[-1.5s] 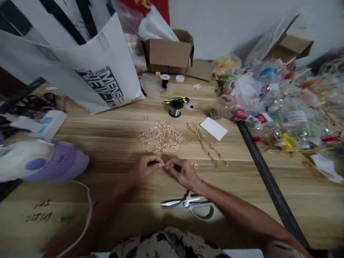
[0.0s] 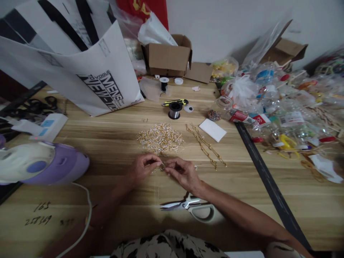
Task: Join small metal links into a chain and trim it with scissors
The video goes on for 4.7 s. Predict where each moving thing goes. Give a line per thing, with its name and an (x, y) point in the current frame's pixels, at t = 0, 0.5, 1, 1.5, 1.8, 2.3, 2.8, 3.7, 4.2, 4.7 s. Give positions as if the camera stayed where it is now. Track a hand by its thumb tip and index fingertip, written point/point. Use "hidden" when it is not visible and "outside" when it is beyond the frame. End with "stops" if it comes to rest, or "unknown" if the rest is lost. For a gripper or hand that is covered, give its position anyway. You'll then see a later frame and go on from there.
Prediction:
right hand: (166, 169)/(165, 166) (168, 170)/(167, 173) (168, 171)/(167, 175) (167, 171)/(167, 175) (168, 171)/(167, 174) (168, 172)/(168, 175) (167, 172)/(168, 175) (166, 170)/(168, 174) (166, 170)/(167, 173) (163, 172)/(164, 169)

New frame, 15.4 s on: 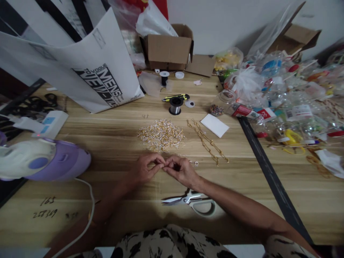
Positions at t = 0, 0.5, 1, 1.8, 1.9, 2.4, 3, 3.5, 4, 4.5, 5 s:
left hand: (162, 164)/(164, 166) (162, 163)/(163, 165) (151, 166)/(151, 170) (152, 167)/(150, 171) (152, 167)/(150, 171) (155, 164)/(155, 167) (163, 166)/(160, 166) (164, 166)/(162, 166) stops

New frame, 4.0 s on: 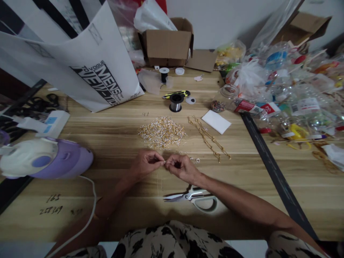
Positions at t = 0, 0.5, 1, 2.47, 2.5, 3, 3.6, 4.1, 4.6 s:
right hand: (166, 167)/(168, 169) (166, 166)/(168, 169) (167, 167)/(168, 169) (167, 168)/(168, 170) (167, 168)/(168, 170) (167, 167)/(168, 169) (166, 165)/(168, 167) (166, 165)/(168, 168) (165, 165)/(167, 161)

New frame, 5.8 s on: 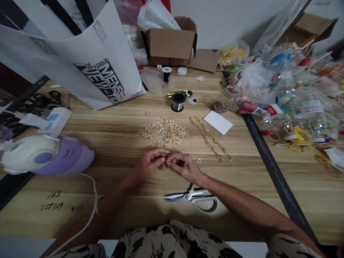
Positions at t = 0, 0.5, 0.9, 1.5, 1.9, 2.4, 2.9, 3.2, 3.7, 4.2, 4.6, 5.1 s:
left hand: (168, 160)/(170, 154) (170, 167)/(169, 162) (169, 166)/(167, 164) (167, 160)/(165, 161) (168, 163)/(165, 163) (168, 161)/(164, 162) (169, 162)/(166, 162) (169, 162)/(166, 164) (170, 165)/(167, 165) (171, 164)/(167, 164) (169, 161)/(165, 162) (170, 165)/(166, 165)
right hand: (167, 165)/(167, 168) (166, 163)/(169, 164) (167, 161)/(169, 163) (170, 163)/(169, 164) (173, 161)/(171, 164) (170, 158)/(173, 160) (171, 157)/(172, 159) (169, 159)/(169, 157) (168, 161)/(170, 163) (170, 158)/(171, 161) (169, 159)/(171, 160) (170, 164)/(169, 162)

